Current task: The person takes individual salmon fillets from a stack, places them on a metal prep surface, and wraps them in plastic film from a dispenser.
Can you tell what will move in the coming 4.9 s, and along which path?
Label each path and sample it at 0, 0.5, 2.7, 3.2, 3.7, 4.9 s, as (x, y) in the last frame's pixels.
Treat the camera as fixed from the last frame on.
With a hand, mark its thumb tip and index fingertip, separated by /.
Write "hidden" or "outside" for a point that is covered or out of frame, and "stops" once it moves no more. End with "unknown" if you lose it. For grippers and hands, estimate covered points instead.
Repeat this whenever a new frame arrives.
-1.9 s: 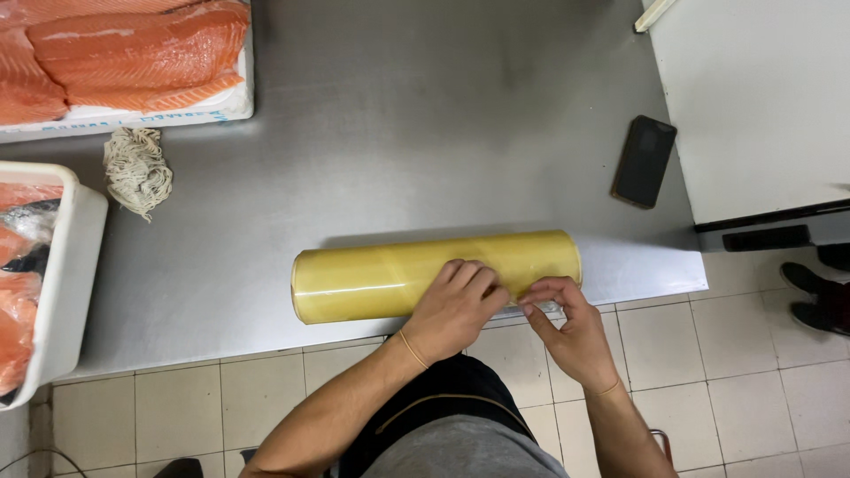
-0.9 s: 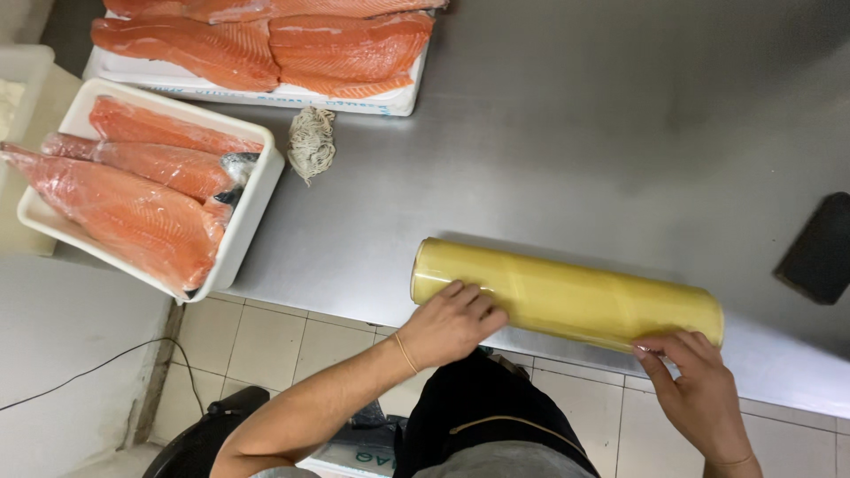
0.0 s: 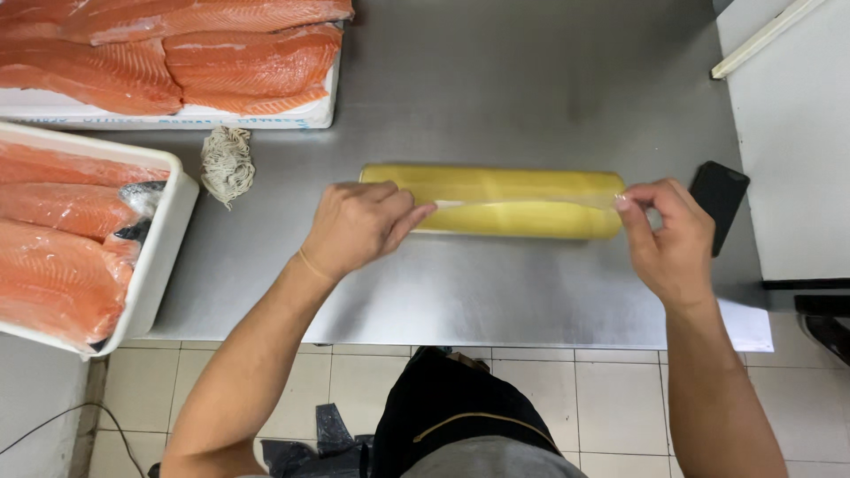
yellow roll of plastic film: (491, 202) (495, 110) outside stops
sheet of clear plastic film: (525, 202) (483, 270) (485, 172) (469, 195) stops
left hand: (434, 223)/(392, 235) (437, 400)/(411, 400) (447, 296)/(446, 289) (128, 230)/(129, 251) (45, 14)/(45, 28) outside/(51, 10)
right hand: (619, 215)/(622, 219) (572, 403)/(575, 408) (519, 306)/(526, 271) unknown

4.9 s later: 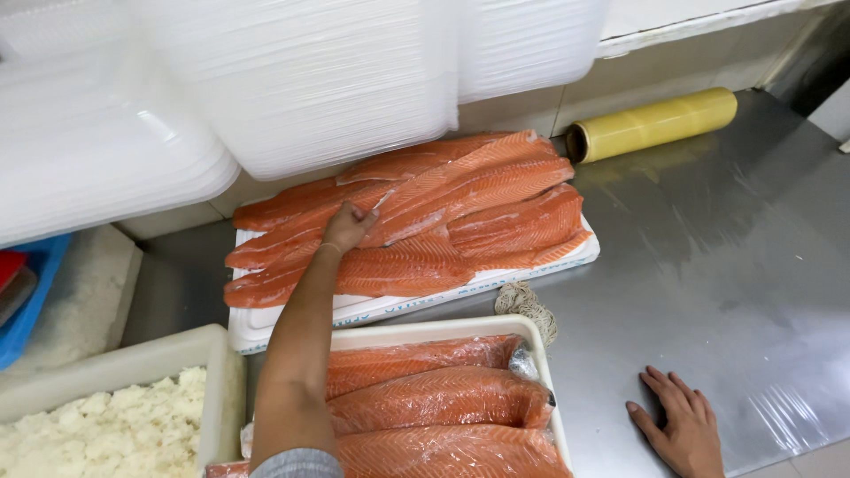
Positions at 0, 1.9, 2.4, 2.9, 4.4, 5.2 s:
salmon fillet: (458, 190) outside (736, 256) (727, 266) (727, 266) (721, 259)
sheet of clear plastic film: (737, 292) (737, 292) (737, 292) (739, 300) (747, 279) (706, 287)
left hand: (385, 210)/(365, 222) outside outside outside outside outside/(801, 370)

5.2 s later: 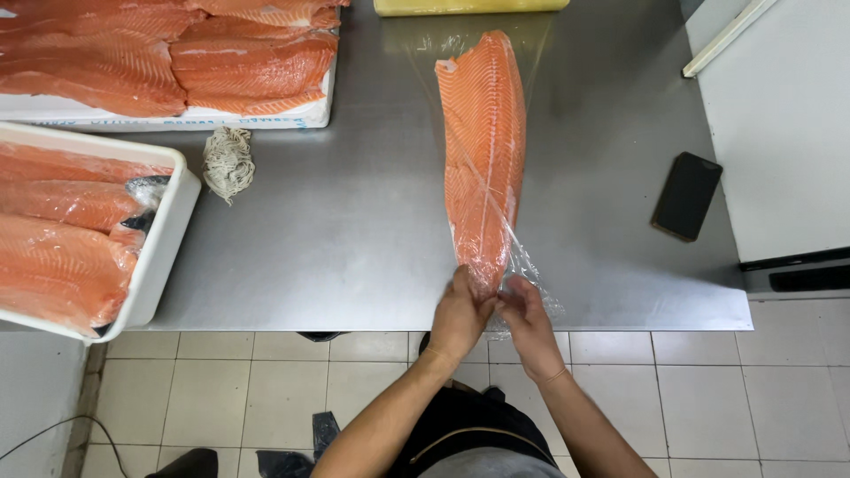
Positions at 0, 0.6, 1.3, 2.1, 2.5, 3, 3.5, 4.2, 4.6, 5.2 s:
yellow roll of plastic film: (471, 5) (471, 5) (471, 5) (471, 5) (471, 5) outside outside outside outside outside
sheet of clear plastic film: (483, 193) (482, 187) (479, 170) (474, 191) (474, 191) (474, 159) (471, 144) (482, 129) (481, 104) (481, 114)
left hand: (499, 311)/(468, 276) (484, 310)/(480, 316) (481, 334)/(483, 334) (399, 138)/(403, 142) outside outside/(370, 16) (403, 82)/(388, 83) outside/(381, 6) outside outside
right hand: (500, 311)/(513, 287) (473, 251)/(475, 252) (463, 282)/(473, 242) (470, 258)/(469, 250) (558, 16)/(576, 5) outside (553, 68)/(570, 46) outside/(572, 11) (571, 6)/outside outside

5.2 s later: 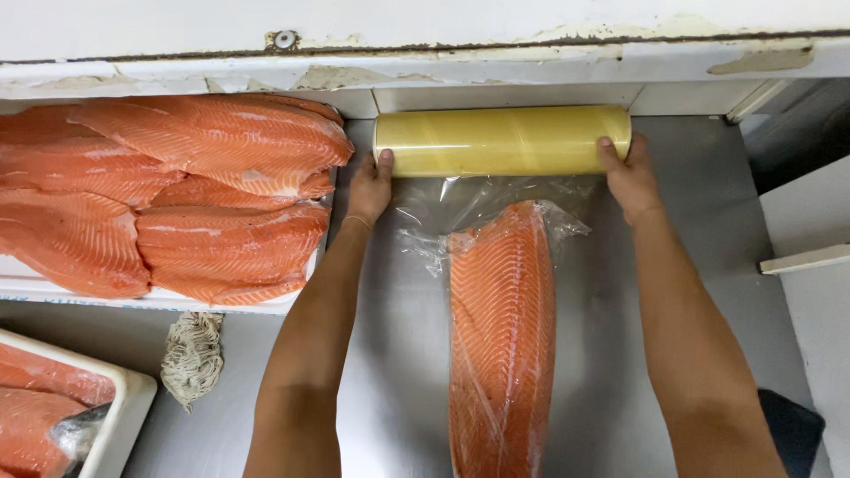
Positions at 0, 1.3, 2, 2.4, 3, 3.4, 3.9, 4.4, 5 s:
yellow roll of plastic film: (502, 141) (496, 127) (496, 127) (496, 127) (498, 128) (499, 122) (501, 121) (506, 120) (503, 162)
sheet of clear plastic film: (499, 285) (499, 285) (495, 271) (499, 263) (500, 273) (503, 275) (477, 268) (489, 282) (502, 386)
left hand: (397, 140)/(390, 151) (393, 160)/(363, 154) (388, 142)/(354, 124) (373, 191)/(361, 165) (439, 166)/(434, 121) (491, 134)/(469, 89) (487, 136)/(467, 90) (484, 130)/(467, 91) (401, 384)/(390, 419)
right hand: (602, 136)/(617, 140) (613, 167)/(636, 163) (605, 157)/(641, 135) (626, 198)/(647, 174) (585, 175)/(613, 174) (570, 153)/(573, 147) (457, 183)/(468, 182) (422, 369)/(418, 382) outside

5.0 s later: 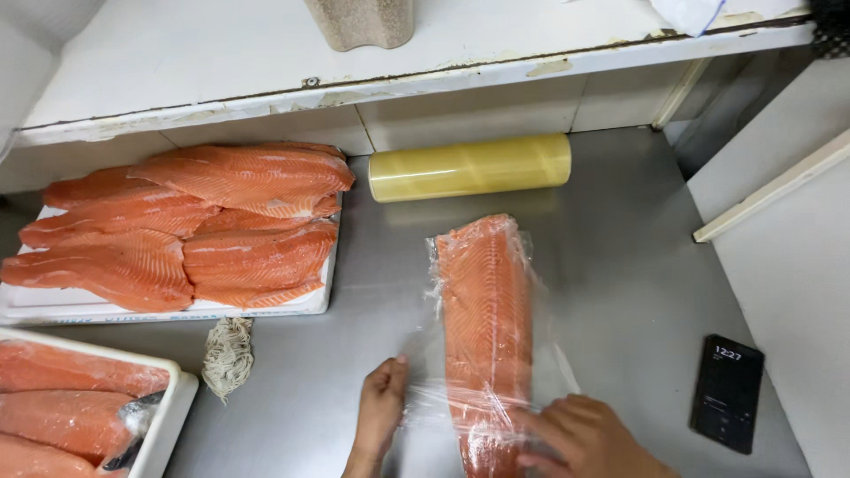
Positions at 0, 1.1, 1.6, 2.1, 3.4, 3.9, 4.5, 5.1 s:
salmon fillet: (486, 343) (486, 343) (486, 343) (486, 343) (486, 343) (486, 343) (486, 343) (497, 359)
sheet of clear plastic film: (486, 352) (491, 319) (488, 286) (492, 369) (494, 346) (494, 346) (494, 346) (498, 359)
left hand: (404, 365)/(396, 395) (377, 369)/(403, 408) (290, 335)/(327, 336) (391, 471)/(379, 475) (507, 270)/(483, 250) (505, 435)/(483, 386) (488, 466)/(472, 432) (485, 452)/(471, 437)
right hand: (519, 463)/(515, 422) (577, 235)/(578, 242) (656, 183)/(652, 196) (578, 395)/(582, 403) (493, 251)/(505, 225) (499, 424)/(503, 377) (482, 254)/(507, 222) (461, 322)/(450, 297)

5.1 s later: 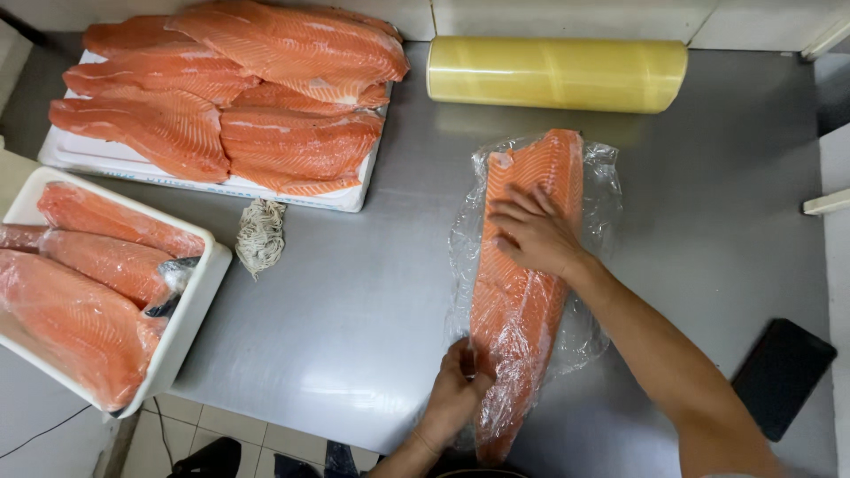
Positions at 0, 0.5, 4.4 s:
salmon fillet: (523, 289) (531, 281) (182, 388)
sheet of clear plastic film: (529, 289) (541, 281) (99, 400)
left hand: (494, 373)/(483, 356) (526, 412)/(509, 389) (46, 365)/(41, 378)
right hand: (496, 245)/(490, 218) (477, 212)/(504, 223) (237, 428)/(219, 372)

